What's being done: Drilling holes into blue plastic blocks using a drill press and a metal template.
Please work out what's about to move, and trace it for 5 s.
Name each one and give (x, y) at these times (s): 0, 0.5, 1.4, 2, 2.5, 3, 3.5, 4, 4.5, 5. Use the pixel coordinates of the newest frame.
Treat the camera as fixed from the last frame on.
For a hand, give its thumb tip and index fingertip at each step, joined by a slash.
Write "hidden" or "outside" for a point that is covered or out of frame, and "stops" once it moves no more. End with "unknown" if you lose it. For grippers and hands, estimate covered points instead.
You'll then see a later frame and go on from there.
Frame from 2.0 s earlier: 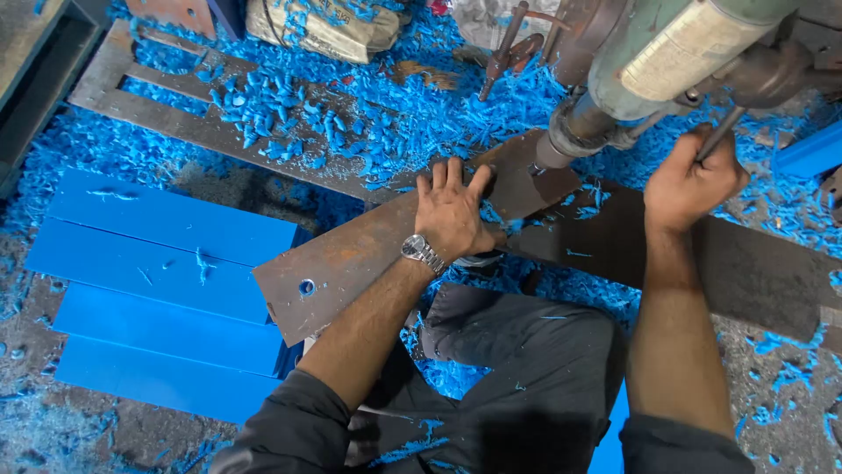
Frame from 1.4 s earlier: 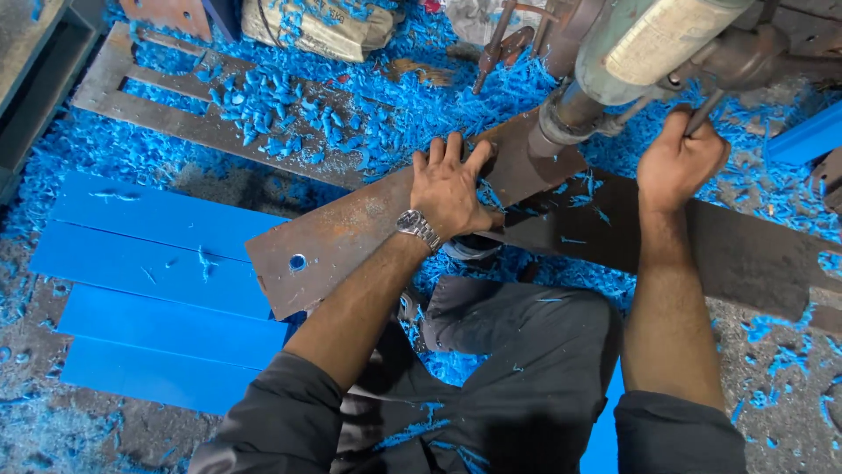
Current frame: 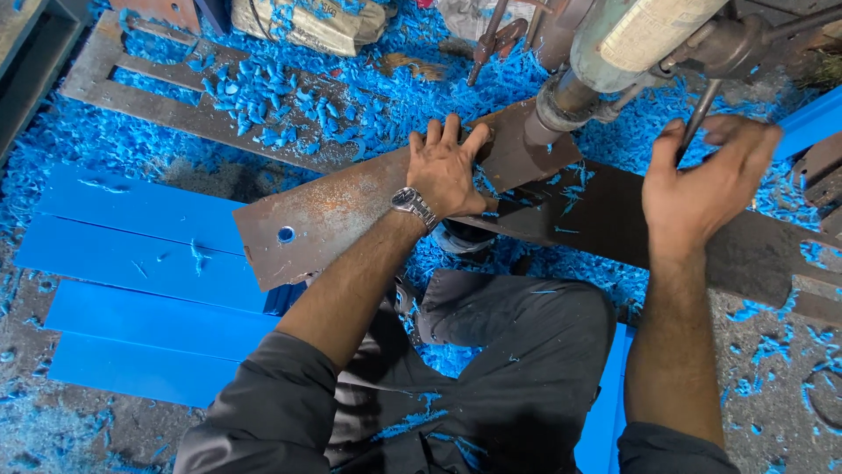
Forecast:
rusty metal template plate: (397, 195) (394, 201) (405, 220) (405, 219) (405, 223) (404, 219) (404, 219) (385, 182) (382, 184) (392, 179)
drill press spoked feed handle: (712, 88) (720, 53) (720, 53) (701, 79) (713, 92) (691, 81) stops
left hand: (491, 211)/(483, 137) (486, 217)/(482, 139) (499, 218)/(479, 141) (501, 220)/(483, 146) (504, 221)/(482, 143) (497, 222)/(482, 144) (500, 220)/(482, 146) (471, 211)/(476, 135) (475, 208)/(475, 131) (479, 213)/(487, 135)
right hand: (670, 146)/(688, 150) (523, 5)/(582, 2) (512, 123)/(540, 109) (673, 119)/(656, 118) (679, 168)/(655, 195) (530, 146)/(575, 128) (512, 118)/(527, 117) (512, 145)/(516, 127) (513, 99)/(535, 100) (524, 148)/(534, 120)

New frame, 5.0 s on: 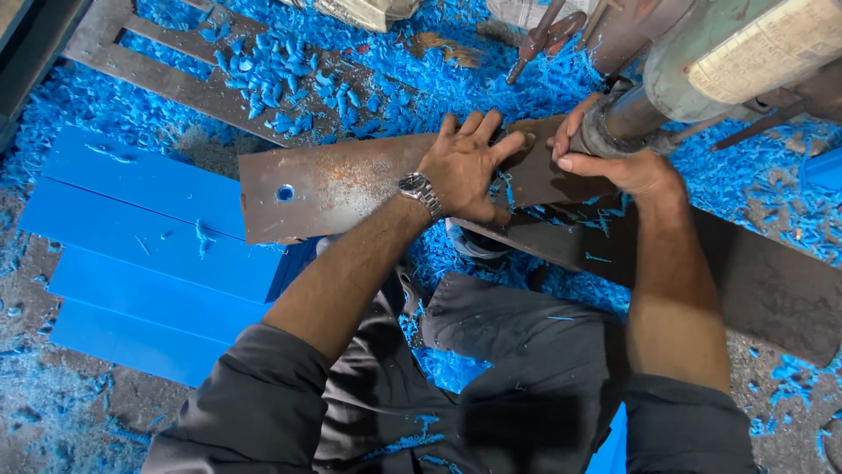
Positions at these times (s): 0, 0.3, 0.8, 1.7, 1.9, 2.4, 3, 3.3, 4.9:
drill chuck: (585, 140) (584, 138) (583, 135) (581, 136) (588, 140) (596, 139) (599, 127) stops
left hand: (501, 225)/(520, 139) (498, 218)/(517, 135) (502, 222)/(517, 133) (498, 220)/(521, 133) (500, 211)/(520, 127) (512, 209)/(533, 116) (509, 217)/(531, 133) (506, 219)/(529, 135) (506, 212)/(522, 126)
right hand: (561, 159)/(577, 129) (551, 123)/(569, 116) (560, 156)/(576, 124) (563, 154)/(580, 127) (569, 140)/(590, 124) (587, 134)/(608, 116) (631, 177)/(650, 160) (615, 178)/(633, 166) unknown

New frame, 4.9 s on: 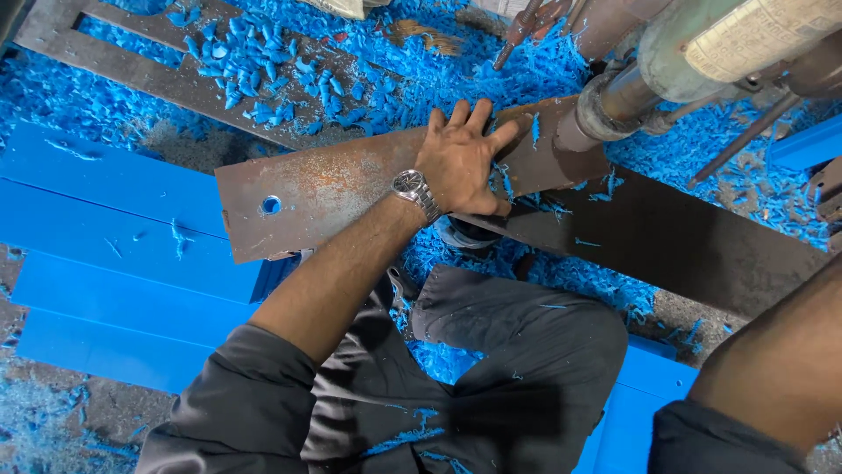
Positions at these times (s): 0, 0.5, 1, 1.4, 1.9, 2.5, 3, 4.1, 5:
rusty metal template plate: (410, 171) (408, 173) (406, 171) (410, 165) (404, 172) (418, 197) (420, 198) (405, 215) (413, 213)
drill press spoked feed handle: hidden hidden (786, 124) (766, 107) (783, 118) (788, 127) stops
drill chuck: (576, 132) (576, 132) (576, 132) (576, 132) (576, 132) (576, 132) (576, 132) (579, 133) (580, 150)
left hand: (499, 214)/(515, 128) (505, 215)/(517, 130) (507, 210)/(535, 111) (511, 208)/(538, 111) (498, 214)/(519, 114) (484, 237)/(514, 134) (486, 232)/(503, 137) (475, 246)/(494, 156) (474, 250)/(493, 160)

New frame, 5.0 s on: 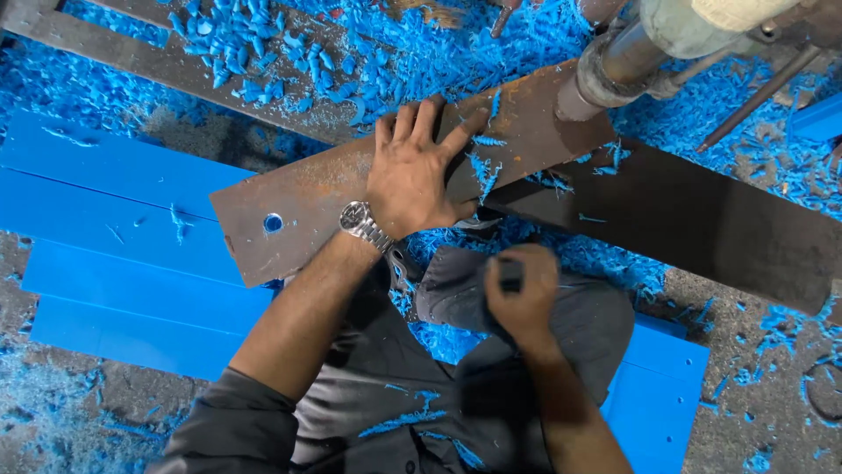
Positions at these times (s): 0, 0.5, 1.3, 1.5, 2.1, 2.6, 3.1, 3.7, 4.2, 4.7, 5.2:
rusty metal template plate: (401, 174) (401, 177) (402, 177) (409, 174) (407, 181) (407, 181) (407, 181) (398, 177) (392, 189) (389, 194) (395, 189)
drill chuck: (579, 99) (579, 99) (579, 99) (579, 99) (579, 99) (579, 99) (579, 99) (588, 92) (580, 86) (574, 89) (578, 81)
ribbed steel rod: hidden hidden (521, 336) (552, 321) (534, 214) (506, 189) (500, 143) (508, 137) stops
left hand: (467, 211)/(482, 111) (472, 212)/(479, 112) (467, 220)/(477, 119) (456, 227)/(464, 132) (524, 238)/(503, 239) (499, 204)/(491, 225) (487, 152)/(473, 146) (494, 152)/(483, 128) (493, 156)/(480, 133) (495, 160)/(483, 142) (497, 162)/(483, 148)
right hand: (497, 250)/(516, 239) (465, 185)/(471, 165) (561, 351)/(552, 345) (606, 374)/(586, 377) (524, 269)/(529, 271) (536, 267)/(549, 265) (573, 233)/(574, 246) (560, 78)/(610, 61) (552, 69)/(570, 73) (552, 110)/(564, 81) (557, 62)/(578, 65)

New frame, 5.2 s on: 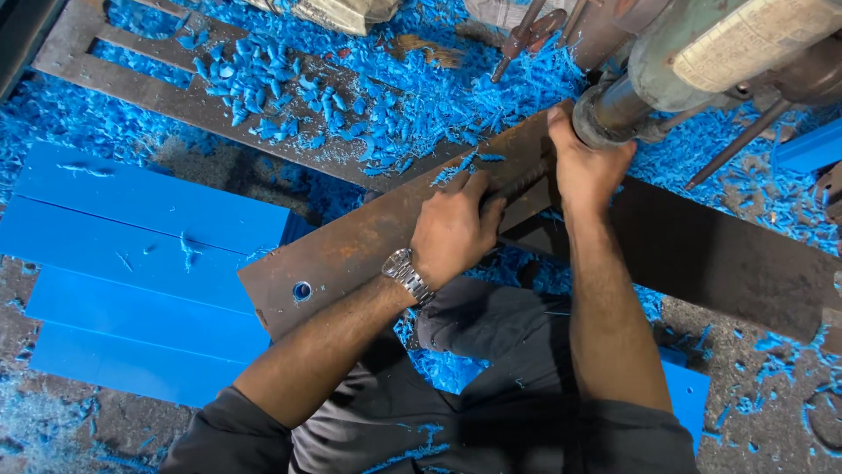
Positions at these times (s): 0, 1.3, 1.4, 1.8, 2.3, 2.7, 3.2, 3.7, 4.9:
rusty metal template plate: (405, 226) (407, 236) (409, 233) (413, 243) (413, 239) (415, 239) (425, 254) (428, 237) (419, 237)
left hand: (503, 203)/(490, 189) (505, 207)/(502, 185) (506, 207)/(507, 185) (502, 208)/(507, 184) (508, 216)/(520, 189) (507, 220)/(518, 183) (507, 225)/(512, 191) (494, 218)/(494, 192) (501, 220)/(507, 189)
right hand: (559, 109)/(579, 113) (556, 121)/(572, 114) (556, 122)/(569, 113) (553, 142)/(566, 125) (554, 130)/(575, 111) (548, 141)/(565, 120) (549, 156)/(555, 131) (548, 140)/(557, 127) (556, 116)/(577, 108)

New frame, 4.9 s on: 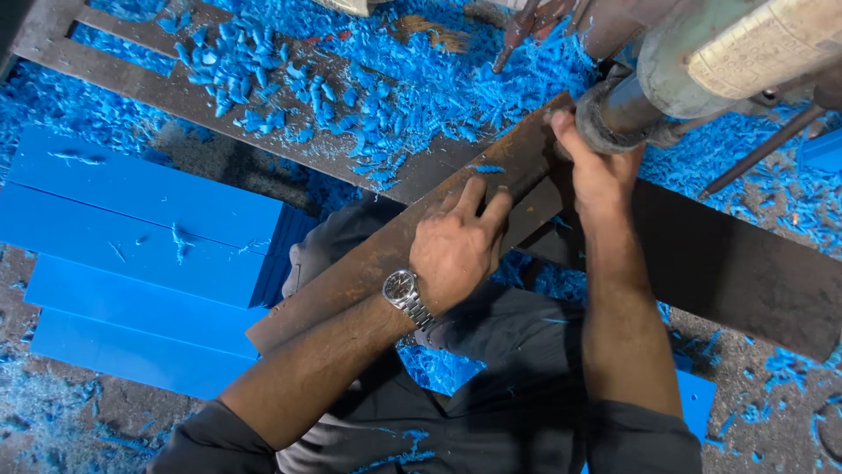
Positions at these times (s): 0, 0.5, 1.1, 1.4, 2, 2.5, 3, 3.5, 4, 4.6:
left hand: (499, 226)/(506, 195) (497, 234)/(506, 205) (498, 238)/(507, 202) (498, 240)/(506, 207) (523, 242)/(506, 167) (520, 264)/(510, 171) (510, 274)/(514, 173) (514, 273)/(515, 175) stops
right hand: (561, 116)/(585, 108) (552, 144)/(568, 125) (556, 123)/(582, 120) (557, 156)/(573, 123) (562, 143)/(585, 115) (547, 138)/(570, 126) (556, 161)/(572, 124) (555, 137)/(577, 113) (563, 119)/(587, 117) (560, 124)/(587, 119)

